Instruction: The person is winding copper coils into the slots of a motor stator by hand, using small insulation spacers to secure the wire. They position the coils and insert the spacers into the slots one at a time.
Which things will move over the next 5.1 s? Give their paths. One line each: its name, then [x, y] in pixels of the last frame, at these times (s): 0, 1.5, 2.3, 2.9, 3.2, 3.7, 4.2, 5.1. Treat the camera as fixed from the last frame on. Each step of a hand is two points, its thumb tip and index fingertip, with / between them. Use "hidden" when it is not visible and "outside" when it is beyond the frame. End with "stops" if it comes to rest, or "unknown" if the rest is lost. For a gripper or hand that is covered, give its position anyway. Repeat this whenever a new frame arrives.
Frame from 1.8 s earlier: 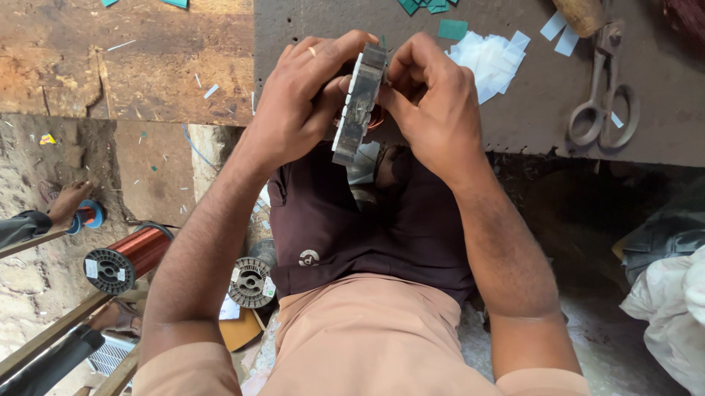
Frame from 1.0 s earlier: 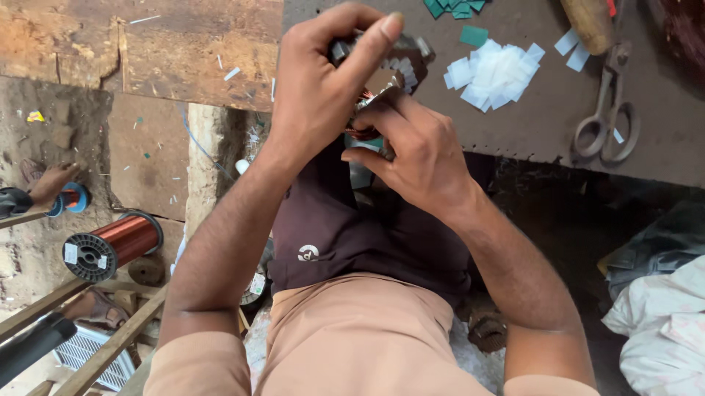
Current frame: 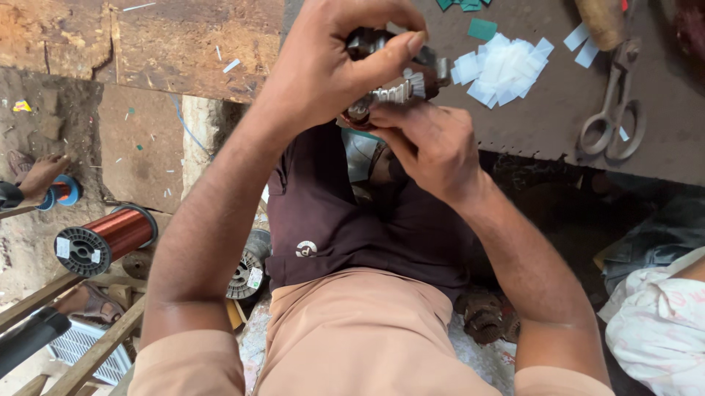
grey metal motor stator: [394, 75] [387, 92] [418, 71] [421, 58] [422, 56] [420, 50] [434, 45] [439, 45]
left hand: [405, 43]/[404, 34] [400, 95]/[392, 72] [443, 73]/[419, 62] [446, 60]/[422, 50] [449, 56]/[420, 48] [447, 49]/[420, 41] [466, 42]/[430, 28] [474, 46]/[431, 29]
right hand: [377, 131]/[384, 112] [387, 140]/[393, 130] [367, 138]/[373, 120] [359, 121]/[370, 110] [362, 122]/[371, 103] [375, 113]/[384, 88] [402, 97]/[401, 87] [399, 88]/[403, 68]

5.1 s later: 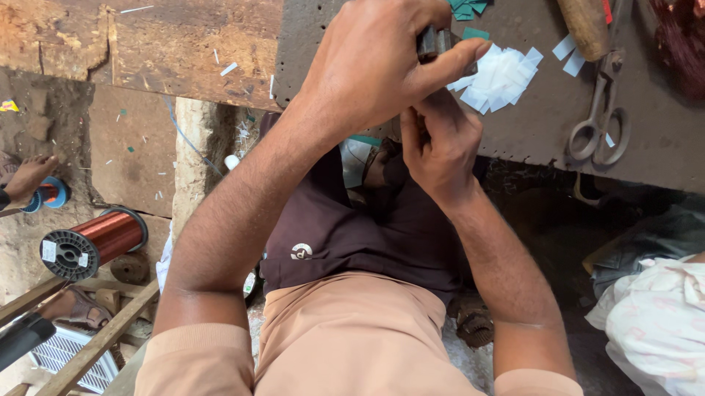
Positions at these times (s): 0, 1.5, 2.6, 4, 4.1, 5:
grey metal motor stator: [443, 53] [413, 88] [418, 87] [404, 96] stops
left hand: [477, 56]/[435, 38] [386, 149]/[380, 111] [393, 120]/[416, 8] [372, 68]/[376, 103] stops
right hand: [402, 94]/[408, 75] [389, 147]/[411, 130] [484, 85]/[446, 18] [423, 133]/[448, 83] [418, 135]/[446, 81] [437, 100]/[442, 85]

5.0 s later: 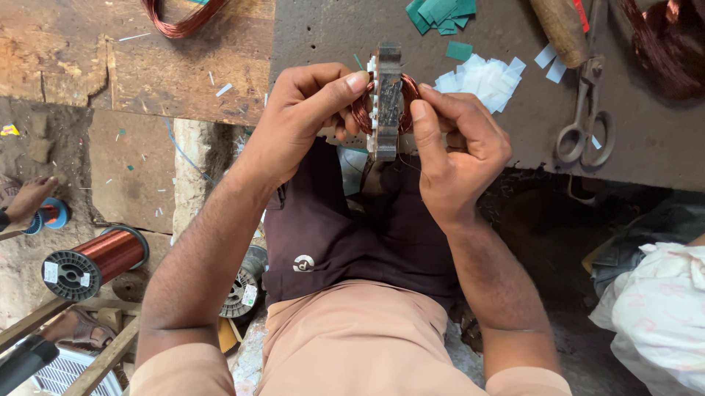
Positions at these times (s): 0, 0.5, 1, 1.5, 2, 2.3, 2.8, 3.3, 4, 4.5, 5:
grey metal motor stator: [387, 102] [387, 103] [386, 104] [384, 104] [381, 102] [381, 99] [382, 100] [382, 126] [364, 81] [374, 101] [374, 101]
long copper wire coil: [182, 17] [182, 17] [182, 17] [182, 17] [182, 17] [182, 17] [182, 17] [182, 17] [182, 17] [182, 17] outside
left hand: [356, 77]/[364, 110] [357, 79]/[364, 109] [356, 79]/[363, 110] [356, 76]/[360, 109] [351, 66]/[364, 100] [351, 66]/[363, 98] [352, 65]/[363, 100] [398, 184]/[421, 74] [363, 81]/[338, 62] [311, 99]/[310, 101] outside
right hand: [420, 105]/[424, 91] [426, 96]/[433, 85] [441, 105]/[435, 104] [418, 92]/[429, 109] [420, 111]/[420, 101] [419, 121]/[420, 96] [418, 111]/[416, 80] [442, 152]/[432, 153] [438, 115]/[439, 119] [435, 117]/[437, 118] [443, 118]/[445, 118]

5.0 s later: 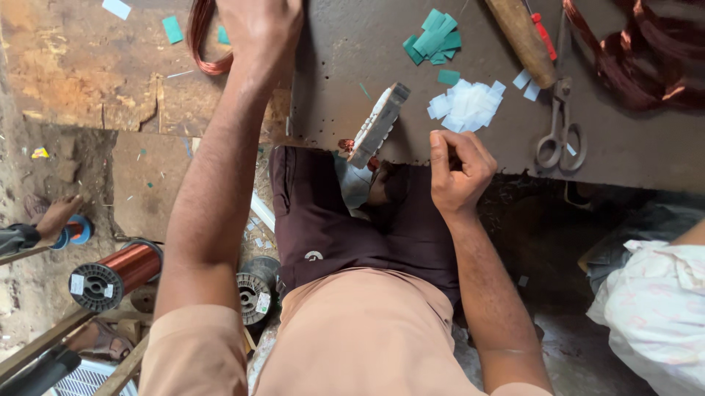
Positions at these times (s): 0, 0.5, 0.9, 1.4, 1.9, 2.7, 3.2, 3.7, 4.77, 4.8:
long copper wire coil: [209, 38] [271, 79] [386, 222] [406, 232] [410, 234] [415, 208] [395, 191] [411, 184] [453, 188] [450, 183]
left hand: outside/[279, 0] [189, 57]/[222, 80] [322, 207]/[353, 211] [361, 209]/[364, 219] [333, 221]/[341, 233] [358, 174]/[366, 204] [354, 162]/[369, 189] [401, 199]/[403, 204] [337, 113]/[338, 108] [340, 117]/[342, 111]
right hand: [436, 135]/[438, 134] [451, 132]/[448, 129] [425, 219]/[416, 202] [434, 235]/[435, 225] [509, 249]/[488, 244] [488, 208]/[472, 207] [381, 230]/[387, 210] [410, 223]/[404, 211] [428, 198]/[436, 192] [424, 193]/[432, 187]

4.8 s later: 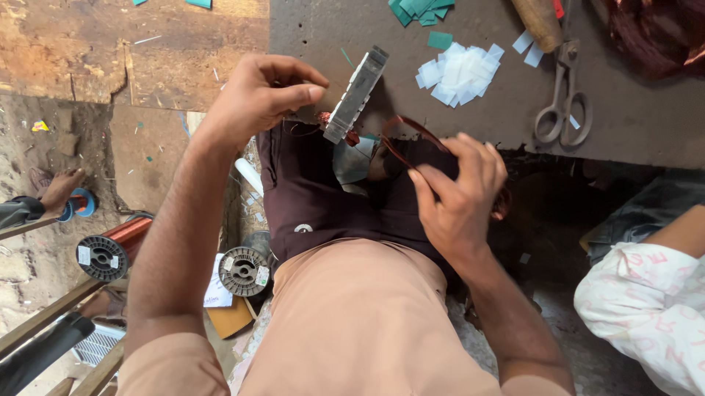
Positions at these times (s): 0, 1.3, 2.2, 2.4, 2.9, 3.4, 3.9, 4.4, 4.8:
long copper wire coil: [438, 165] [368, 100] [366, 113] [368, 113] [373, 112] [370, 113] [369, 120] stops
green insulation spacer: hidden hidden hidden hidden hidden hidden hidden [435, 21] [406, 111]
left hand: [318, 93]/[321, 85] [329, 92]/[321, 86] [335, 83]/[339, 71] [331, 82]/[342, 69] [331, 83]/[346, 72] [336, 81]/[344, 74] [299, 38]/[271, 6] [267, 65]/[210, 24] [383, 131]/[377, 89]
right hand: [412, 175]/[421, 169] [349, 131]/[362, 121] [368, 103]/[374, 89] [370, 101]/[372, 87] [360, 139]/[369, 117] [364, 131]/[365, 123] [441, 26]/[443, 13] [451, 26]/[449, 17] [420, 107]/[431, 86]

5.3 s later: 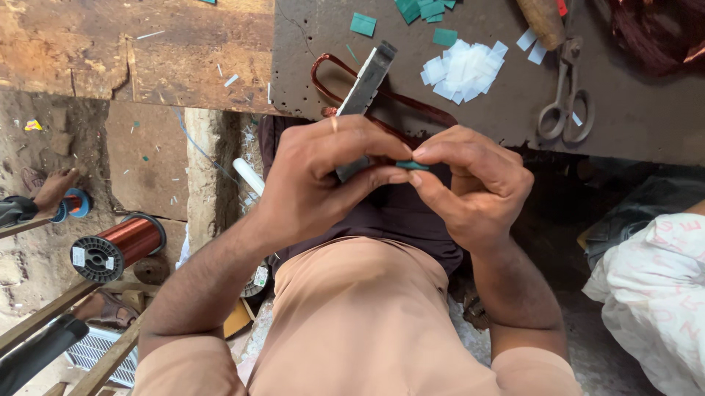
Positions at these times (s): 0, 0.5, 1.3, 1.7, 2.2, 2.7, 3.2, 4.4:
green insulation spacer: [412, 165] [384, 97] hidden hidden hidden hidden hidden hidden
green insulation spacer: [362, 24] [362, 24] [362, 24] [362, 24] [411, 46] [410, 46] [423, 87] [373, 116]
left hand: [403, 174]/[402, 149] [324, 71]/[340, 56] [338, 91]/[358, 69] [347, 75]/[350, 55] [340, 71]/[347, 59] [327, 58]/[336, 46] [314, 132]/[307, 118] [324, 107]/[342, 88]
right hand: [413, 169]/[425, 150] [382, 97]/[391, 90] [379, 96]/[377, 82] [413, 47]/[402, 31] [408, 61]/[407, 30] [406, 50]/[410, 31] [430, 96]/[446, 83] [371, 122]/[378, 111]

